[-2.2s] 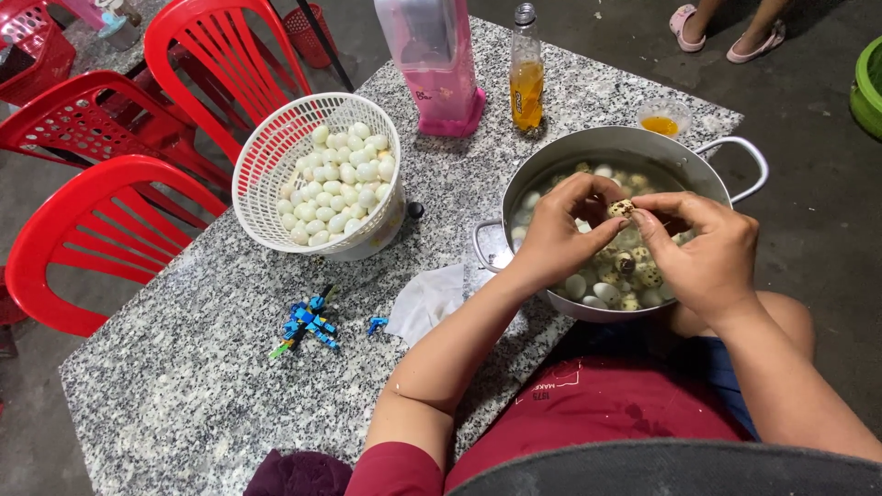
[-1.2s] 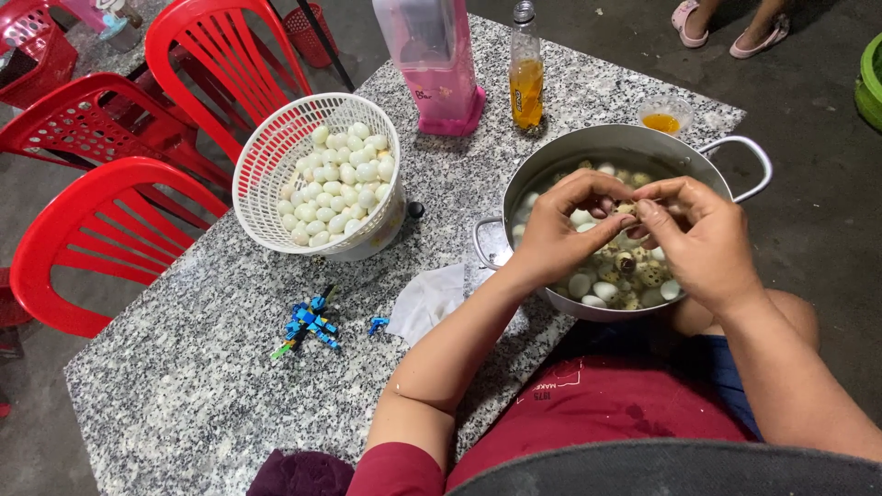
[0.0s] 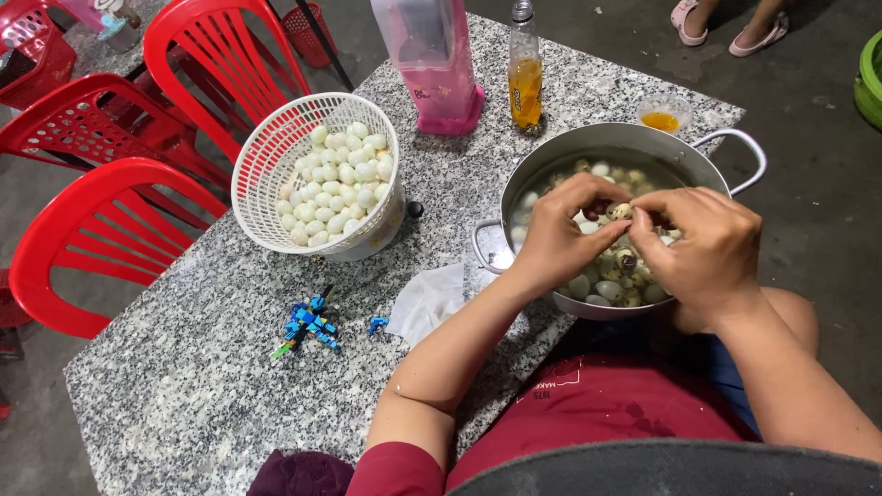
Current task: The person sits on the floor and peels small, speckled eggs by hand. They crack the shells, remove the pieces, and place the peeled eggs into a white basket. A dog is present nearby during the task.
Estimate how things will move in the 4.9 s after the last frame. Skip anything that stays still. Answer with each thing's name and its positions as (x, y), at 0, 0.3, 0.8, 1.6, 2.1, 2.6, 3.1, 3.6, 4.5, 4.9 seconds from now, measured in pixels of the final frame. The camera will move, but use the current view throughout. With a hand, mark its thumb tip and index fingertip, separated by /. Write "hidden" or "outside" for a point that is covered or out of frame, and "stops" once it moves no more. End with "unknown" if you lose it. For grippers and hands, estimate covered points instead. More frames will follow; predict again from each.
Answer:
left hand: (630, 224)/(627, 201) (638, 222)/(632, 197) (631, 217)/(624, 198) (634, 216)/(628, 196) (642, 224)/(635, 204) (639, 226)/(632, 201) (633, 218)/(634, 189) (637, 221)/(644, 192) (626, 213)/(634, 197) (630, 214)/(649, 197)
right hand: (647, 205)/(640, 210) (656, 195)/(655, 201) (631, 206)/(634, 197) (635, 206)/(641, 193) (655, 206)/(647, 202) (652, 201)/(647, 202) (643, 202)/(647, 191) (659, 198)/(657, 198) (682, 189)/(677, 195) (689, 188)/(685, 195)

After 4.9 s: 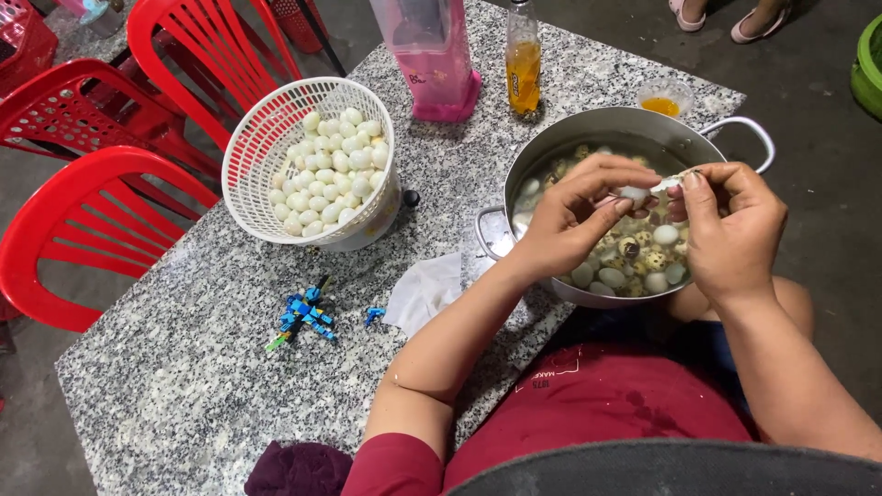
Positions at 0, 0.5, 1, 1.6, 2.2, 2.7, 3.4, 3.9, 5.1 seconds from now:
small quail egg: (634, 193) (636, 191) (627, 190) (633, 195) (637, 207) (641, 209) (636, 202) (640, 206) (631, 215)
left hand: (634, 201)/(653, 184) (627, 203)/(647, 179) (639, 204)/(633, 181) (641, 210)/(646, 183) (651, 218)/(644, 199) (651, 218)/(644, 203) (639, 213)/(647, 194) (636, 219)/(648, 204) (644, 220)/(641, 212)
right hand: (693, 175)/(688, 182) (692, 175)/(687, 182) (672, 191)/(673, 185) (650, 193)/(649, 187) (655, 199)/(655, 198) (664, 196)/(658, 199) (652, 200)/(652, 197) (664, 195)/(658, 197) (658, 206)/(650, 218)

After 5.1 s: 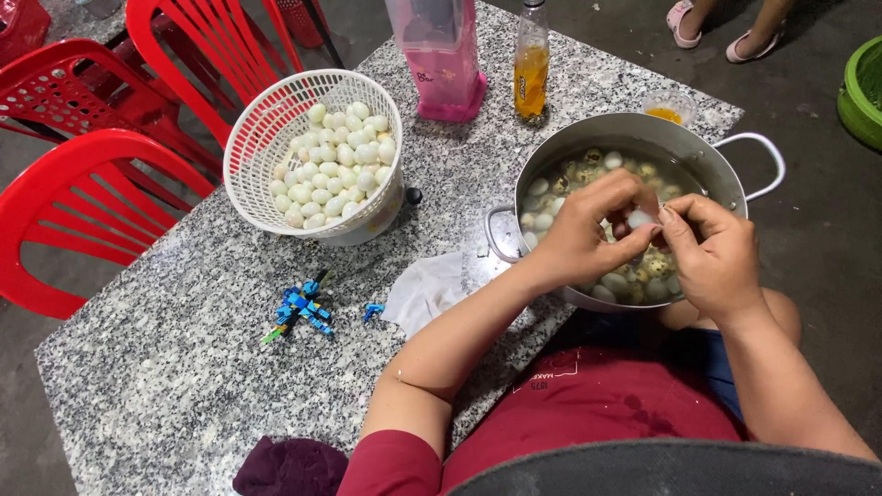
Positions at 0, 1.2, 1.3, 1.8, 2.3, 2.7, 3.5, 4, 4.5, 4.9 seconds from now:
left hand: (656, 224)/(652, 216) (640, 231)/(655, 218) (633, 229)/(645, 221) (654, 222)/(656, 208) (663, 227)/(660, 207) (661, 223)/(651, 209) (657, 232)/(650, 213) (654, 233)/(648, 208) (656, 229)/(653, 207) (653, 224)/(660, 206)
right hand: (665, 212)/(657, 224) (670, 208)/(662, 212) (676, 202)/(666, 208) (668, 206)/(669, 205) (675, 205)/(668, 204) (670, 205)/(667, 209) (667, 211)/(666, 214) (658, 214)/(661, 210) (671, 208)/(666, 210) (673, 208)/(672, 209)

